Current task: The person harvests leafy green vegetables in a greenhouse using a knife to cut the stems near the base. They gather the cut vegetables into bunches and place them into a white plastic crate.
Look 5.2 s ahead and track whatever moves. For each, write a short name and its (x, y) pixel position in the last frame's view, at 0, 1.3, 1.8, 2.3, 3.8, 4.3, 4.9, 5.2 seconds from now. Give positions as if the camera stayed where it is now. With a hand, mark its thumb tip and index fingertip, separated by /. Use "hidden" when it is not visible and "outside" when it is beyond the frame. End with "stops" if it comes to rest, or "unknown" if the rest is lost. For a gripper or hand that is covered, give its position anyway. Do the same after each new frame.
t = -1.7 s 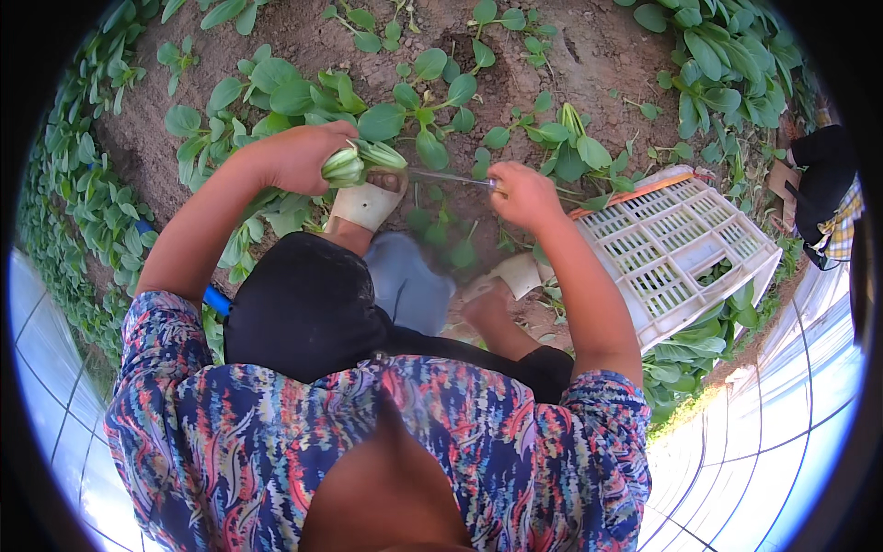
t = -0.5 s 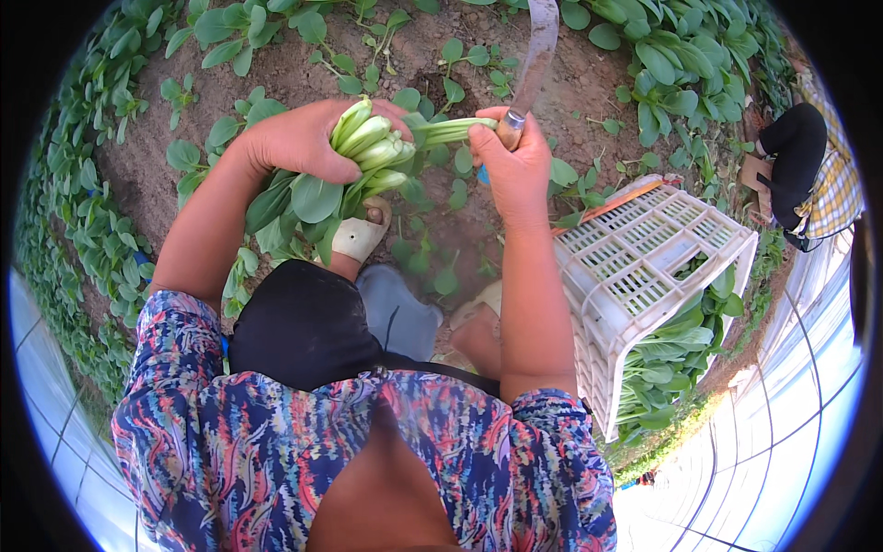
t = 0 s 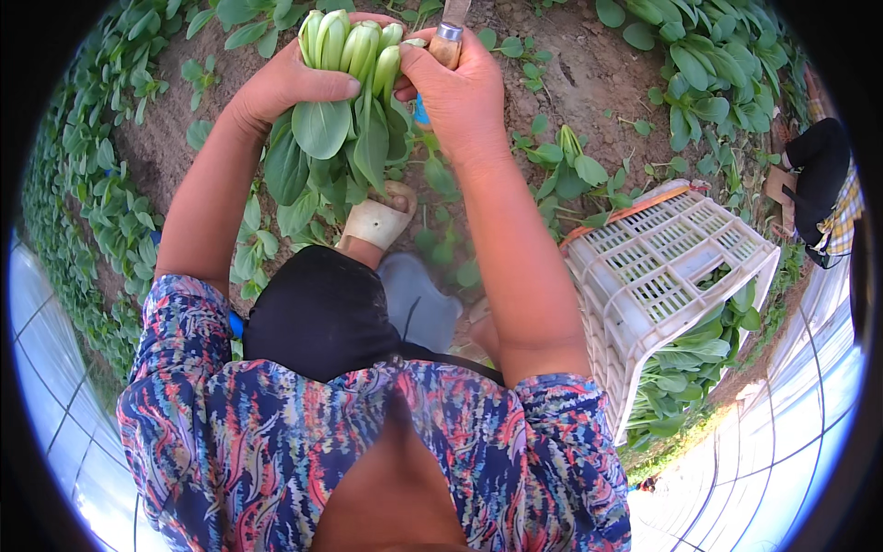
curved knife with blue handle: (450, 30) (409, 161) (424, 134) (481, 41) (375, 214) (366, 215) (366, 218) (345, 205)
bunch of bok choy: (338, 99) (330, 186) (331, 186) (282, 95) (299, 236) (295, 231) stops
left hand: (353, 85)/(391, 25) (336, 188)/(344, 153) (333, 195)/(360, 159) (298, 65)/(317, 31) (295, 236)/(310, 207) (292, 228)/(308, 201) (290, 227)/(309, 199) (289, 223)/(308, 193)
right hand: (405, 53)/(413, 46) (423, 182)/(422, 163) (423, 168)/(430, 143) (455, 68)/(463, 35) (370, 214)/(368, 203) (365, 224)/(363, 213) (367, 224)/(364, 214) (355, 225)/(352, 211)

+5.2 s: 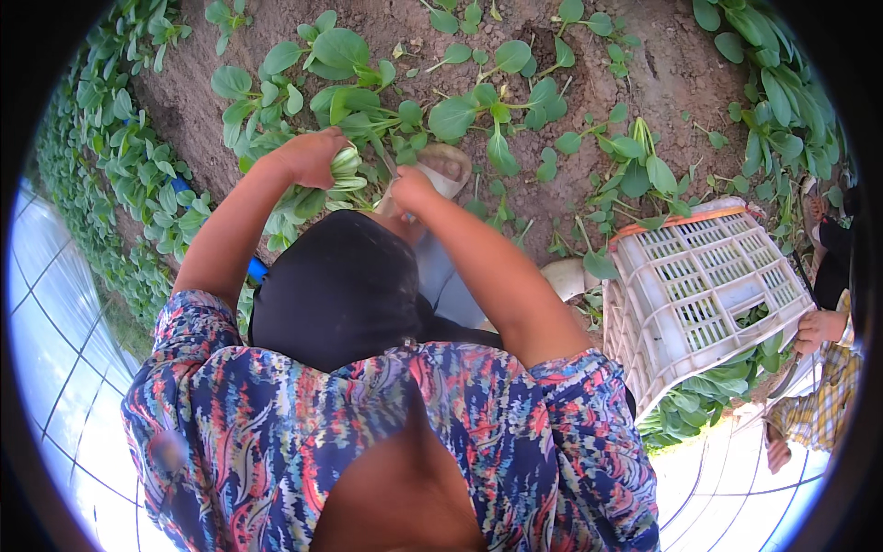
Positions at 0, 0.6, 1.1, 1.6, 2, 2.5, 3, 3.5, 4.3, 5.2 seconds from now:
curved knife with blue handle: (389, 163) (529, 147) (734, 525) outside outside (667, 533) (663, 525) (746, 512) (715, 326) (725, 338)
bunch of bok choy: (328, 184) (266, 206) outside outside (552, 542) (577, 498) (590, 502) (681, 480) (762, 329) (769, 360)
left hand: (327, 180)/(350, 149) (270, 223)/(311, 166) outside outside outside (580, 544)/(651, 499) (594, 540)/(666, 496) (696, 506)/(747, 462) (678, 358)/(690, 328) (685, 371)/(699, 341)
right hand: (398, 186)/(396, 169) (485, 184)/(496, 178) (683, 523)/(711, 502) outside outside (640, 535)/(662, 517) (655, 507)/(693, 481) (616, 508)/(704, 493) (751, 322)/(763, 331) (781, 356)/(787, 374)

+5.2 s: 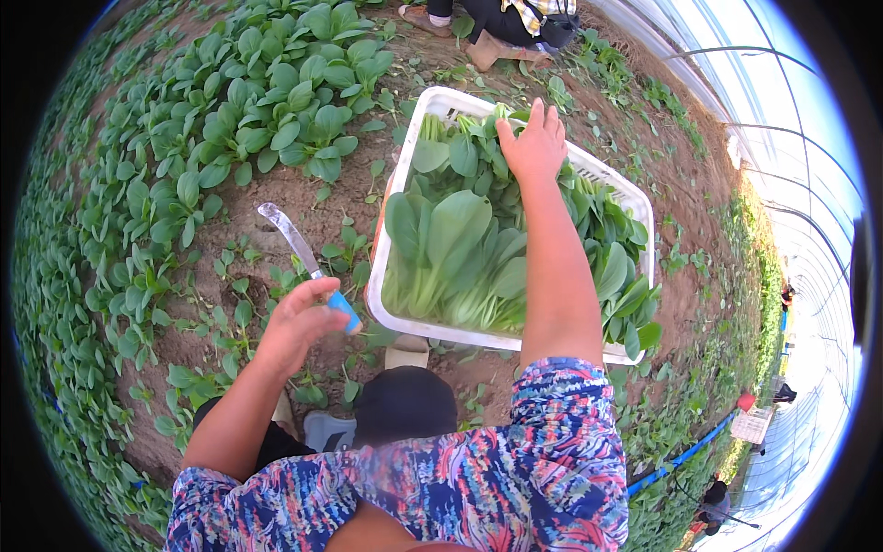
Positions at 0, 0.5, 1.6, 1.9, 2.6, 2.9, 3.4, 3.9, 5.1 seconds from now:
curved knife with blue handle: (312, 265) (324, 272) (281, 328) (225, 352) (154, 365) (184, 363) (189, 356) (225, 372) (189, 377)
bunch of bok choy: (504, 141) (488, 158) (471, 147) (471, 147) hidden hidden hidden hidden hidden
left hand: (328, 312)/(336, 286) (329, 315)/(340, 290) (317, 385)/(323, 349) (279, 434)/(259, 402) (282, 444)/(284, 441) (285, 440)/(287, 436) (268, 431)/(275, 425) (232, 415)/(249, 406) (215, 464)/(218, 455)
right hand: (502, 122)/(538, 102) (462, 164)/(478, 145) (410, 284)/(401, 241) (280, 390)/(275, 338) (190, 406)/(184, 371) (214, 404)/(204, 361) (212, 386)/(206, 355) (246, 399)/(247, 370) (207, 401)/(203, 380)

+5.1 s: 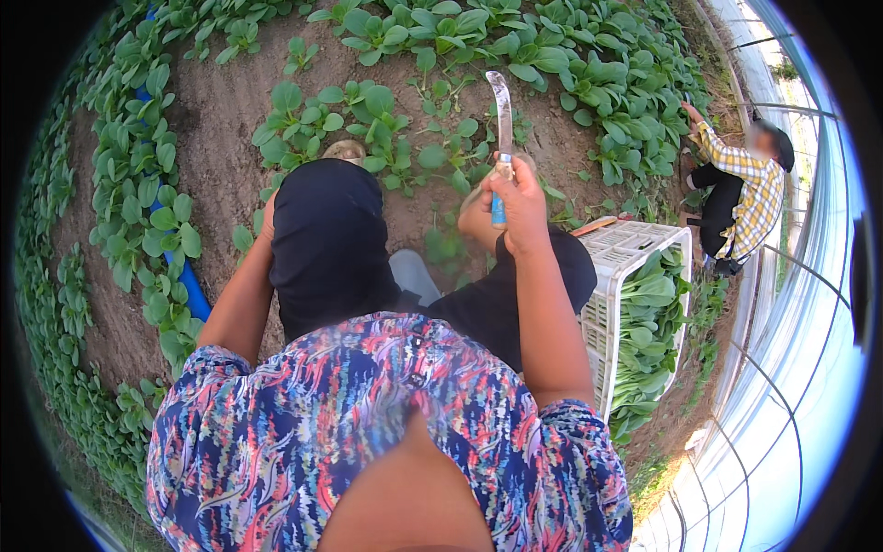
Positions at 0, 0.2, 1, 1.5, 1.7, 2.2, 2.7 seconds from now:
curved knife with blue handle: (505, 145) (458, 152) (414, 170) (417, 178) (411, 176) (439, 99) (409, 85)
small bok choy plant: (386, 149) (386, 149) (376, 161) (376, 162) (376, 162) (405, 117) (388, 110)
left hand: (295, 184)/(307, 183) (325, 178)/(334, 177) (366, 175)/(368, 165) (364, 174)/(366, 163) (363, 174)/(366, 162) (379, 138)/(393, 119) (396, 119)/(398, 93)
right hand: (496, 176)/(497, 159) (452, 169)/(453, 160) (420, 181)/(421, 169) (423, 189)/(423, 179) (418, 188)/(418, 178) (430, 112)/(432, 111) (399, 100)/(402, 96)

